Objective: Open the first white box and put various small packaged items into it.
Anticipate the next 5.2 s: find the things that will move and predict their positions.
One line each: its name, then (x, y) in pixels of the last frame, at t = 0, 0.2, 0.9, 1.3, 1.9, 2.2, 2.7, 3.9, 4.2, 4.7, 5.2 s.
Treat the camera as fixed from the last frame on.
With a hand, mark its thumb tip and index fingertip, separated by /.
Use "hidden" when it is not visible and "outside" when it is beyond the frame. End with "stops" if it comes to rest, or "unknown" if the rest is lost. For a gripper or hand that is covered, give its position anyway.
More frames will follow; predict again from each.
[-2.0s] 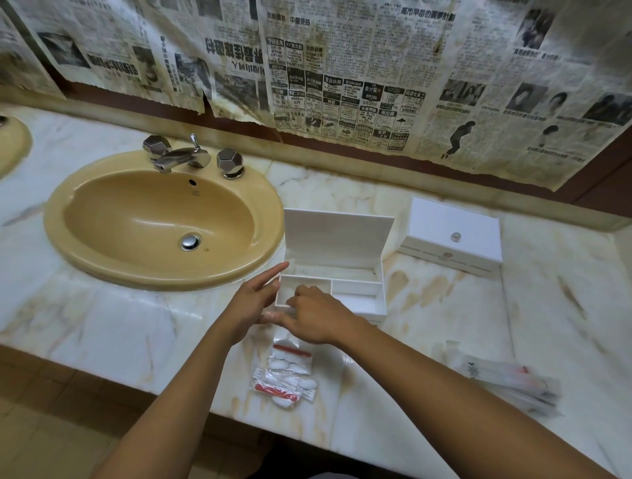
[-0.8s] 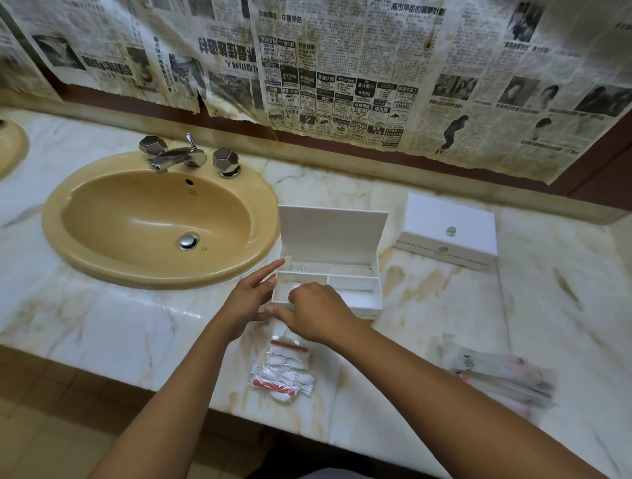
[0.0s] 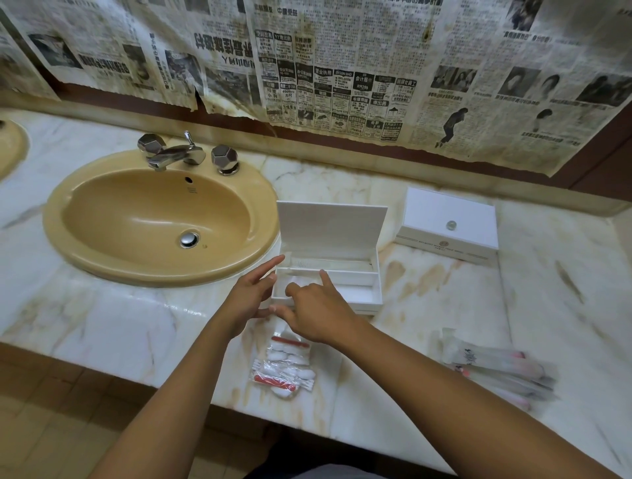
small clear packet with red stripe: (290, 342) (290, 342) (290, 342) (283, 342) (329, 284) (342, 290) hidden (345, 295) stops
small clear packet of white cotton swabs: (286, 358) (286, 358) (286, 358) (286, 358) (286, 358) (286, 358) (286, 358) (282, 348) (320, 282) (343, 289) (348, 291)
right hand: (272, 300)/(291, 295) (270, 296)/(286, 285) (283, 338)/(288, 323) (291, 344)/(289, 337) (343, 284)/(339, 284) (363, 288)/(349, 290) (327, 291)/(345, 314) (295, 339)/(289, 335) (336, 283)/(331, 280) (368, 286)/(357, 287) (322, 287)/(320, 282)

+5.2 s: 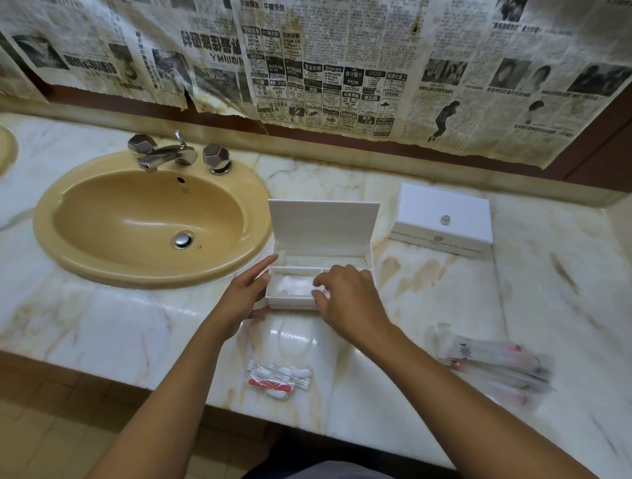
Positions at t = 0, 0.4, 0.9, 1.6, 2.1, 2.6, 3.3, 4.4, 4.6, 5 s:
small packet of red floss picks: (270, 385) (261, 382) (281, 348) (333, 279) (335, 290) (344, 294) stops
small clear packet of white cotton swabs: (278, 372) (278, 356) (279, 338) (288, 337) (288, 337) (288, 337) (288, 321) (334, 286) (346, 283) (346, 283)
small clear packet of white cotton swabs: (294, 378) (294, 378) (294, 378) (294, 378) (294, 378) (294, 378) (294, 378) (294, 378) (294, 378) (298, 336)
right hand: (316, 285)/(314, 279) (279, 391)/(263, 362) (295, 364)/(293, 345) (340, 274)/(334, 267) (336, 280)/(334, 270) (276, 328)/(282, 317) (288, 316)/(287, 315) (326, 283)/(326, 279) (303, 315)/(303, 308) (310, 337)/(312, 333)

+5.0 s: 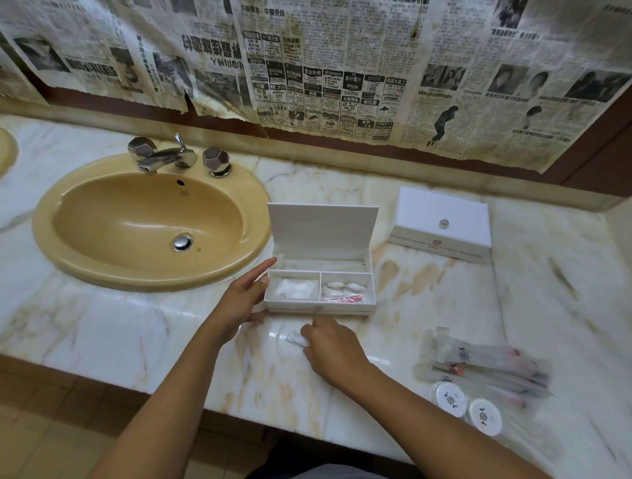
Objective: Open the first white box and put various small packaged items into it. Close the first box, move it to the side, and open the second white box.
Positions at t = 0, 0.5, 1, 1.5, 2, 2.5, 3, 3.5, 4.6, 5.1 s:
white hinged box with silver knob (first): (321, 275) (321, 275) (321, 275) (320, 274) (319, 277) (319, 277) (319, 277) (321, 226) (328, 197) (328, 197)
small clear packet of white cotton swabs: (296, 340) (322, 281) (332, 292) (337, 290) (337, 290) hidden hidden hidden hidden hidden
left hand: (268, 275)/(277, 258) (268, 275)/(277, 257) (265, 277)/(277, 259) (266, 275)/(272, 255) (267, 276)/(272, 258) (259, 270)/(272, 260) (274, 277)/(270, 262) (281, 221)/(291, 212) (387, 172)/(387, 157) (410, 203)/(409, 191)
right hand: (309, 341)/(310, 337) (335, 283)/(327, 277) (339, 286)/(340, 285) (317, 219)/(316, 198) (325, 229)/(319, 228) (331, 308)/(316, 290) (338, 276)/(367, 248) (338, 222)/(364, 204) (432, 178)/(452, 165) (458, 210)/(481, 201)

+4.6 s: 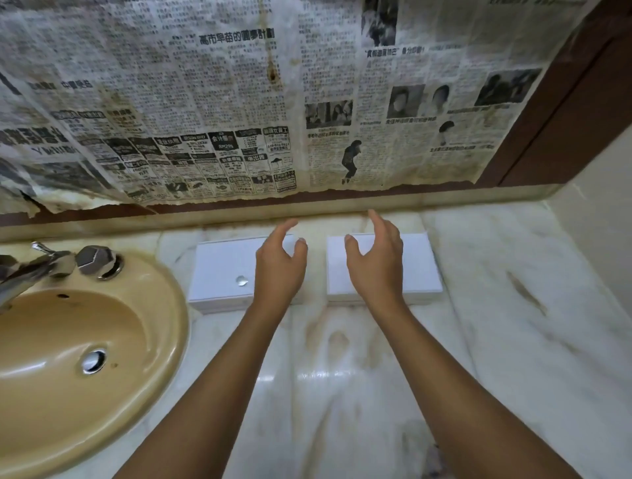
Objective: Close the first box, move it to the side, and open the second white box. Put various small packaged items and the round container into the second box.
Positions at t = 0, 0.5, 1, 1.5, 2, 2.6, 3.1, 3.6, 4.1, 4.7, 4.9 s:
white hinged box with silver knob (second): (383, 268) (375, 272) (331, 377) (294, 457) (293, 457) (290, 472) (292, 467) (292, 452) (291, 448) (293, 431) (293, 431)
left hand: (299, 239)/(295, 218) (338, 264)/(334, 245) (280, 378)/(282, 352) (234, 470)/(234, 436) (229, 472)/(226, 434) (191, 462)/(219, 433) (212, 430)/(222, 414) (213, 403)/(220, 398) (213, 394)/(218, 387) (219, 409)/(226, 396) (218, 409)/(225, 397)
right hand: (352, 234)/(372, 210) (394, 258)/(417, 238) (346, 377)/(368, 334) (307, 476)/(322, 416) outside/(296, 463) (283, 462)/(292, 453) (275, 387)/(295, 420) (274, 346)/(289, 370) (316, 374)/(313, 357) (435, 457)/(407, 419) (435, 475)/(413, 436)

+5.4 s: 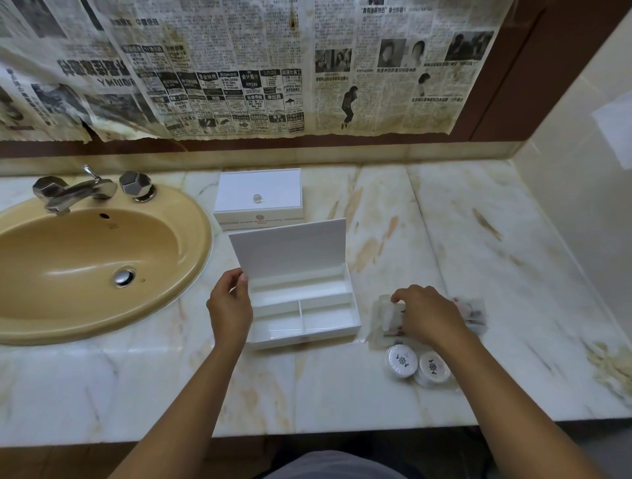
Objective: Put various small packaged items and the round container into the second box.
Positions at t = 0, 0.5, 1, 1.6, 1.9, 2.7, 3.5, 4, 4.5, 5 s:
wrapped pink toothbrush: (434, 308) (421, 289) (304, 263) (293, 290) (296, 290) stops
wrapped pink toothbrush: (416, 312) (416, 312) (416, 312) (416, 312) (416, 312) (432, 307) (400, 263) (290, 272) (301, 285) (304, 287)
right hand: (409, 315)/(390, 295) (395, 276)/(374, 273) (280, 252)/(272, 254) (266, 288)/(272, 292) (264, 298)/(285, 315) (399, 310)/(385, 296) (350, 251)/(338, 235) (252, 268)/(238, 259) (256, 282)/(249, 273) (246, 300)/(270, 316)

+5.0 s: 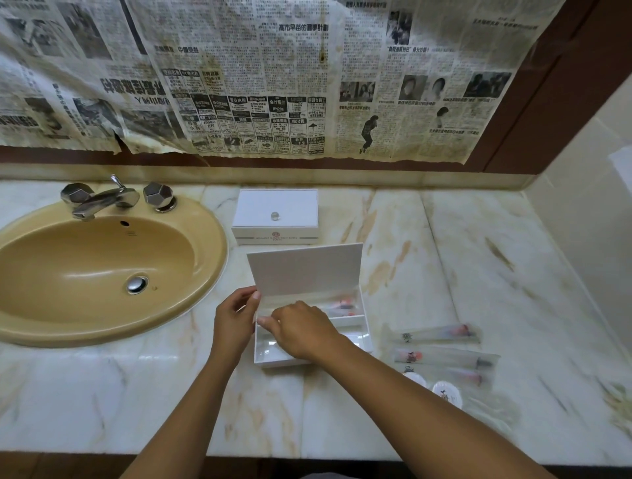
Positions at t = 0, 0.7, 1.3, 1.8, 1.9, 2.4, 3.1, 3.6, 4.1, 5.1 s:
wrapped pink toothbrush: (434, 334) (434, 334) (436, 335) (416, 303) (407, 299) (311, 301) (311, 309) stops
wrapped toothbrush with dark and red ends: (444, 359) (444, 359) (444, 359) (444, 359) (444, 359) (444, 359) (444, 359) (444, 359) (444, 359) (424, 331)
left hand: (256, 293)/(260, 290) (262, 303)/(262, 286) (265, 305)/(258, 287) (255, 303)/(257, 286) (255, 304)/(257, 288) (251, 307)/(261, 290) (251, 307)/(262, 292) (259, 305)/(264, 291) stops
right hand: (261, 316)/(283, 334) (403, 312)/(390, 297) (409, 326)/(394, 321) (385, 287)/(375, 284) (370, 277)/(365, 279) (284, 288)/(282, 290) (282, 302)/(292, 304) (295, 304)/(312, 316) (359, 303)/(352, 288) (413, 331)/(386, 318)

